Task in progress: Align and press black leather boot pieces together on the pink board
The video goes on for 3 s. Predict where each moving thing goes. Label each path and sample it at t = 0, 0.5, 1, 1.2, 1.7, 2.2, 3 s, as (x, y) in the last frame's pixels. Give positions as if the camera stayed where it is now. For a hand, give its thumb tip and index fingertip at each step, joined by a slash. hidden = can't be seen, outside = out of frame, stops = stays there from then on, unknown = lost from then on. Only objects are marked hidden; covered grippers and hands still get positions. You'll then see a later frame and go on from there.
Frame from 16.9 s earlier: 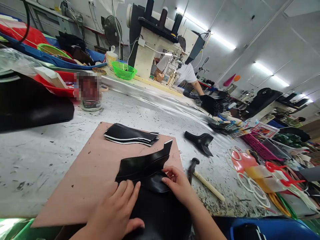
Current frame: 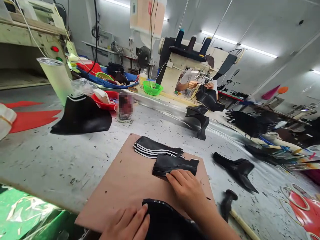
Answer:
black leather boot upper piece: (174, 166) (173, 167) (172, 183) (172, 184) (172, 185) (174, 187) (175, 187)
large black leather boot panel: hidden hidden hidden (162, 228) (162, 230) (169, 231) outside
right hand: (175, 182)/(166, 178) (177, 171)/(172, 180) (168, 191)/(165, 202) (169, 191)/(166, 199) (169, 191)/(165, 199) (180, 199)/(181, 198) (197, 206)/(190, 200)

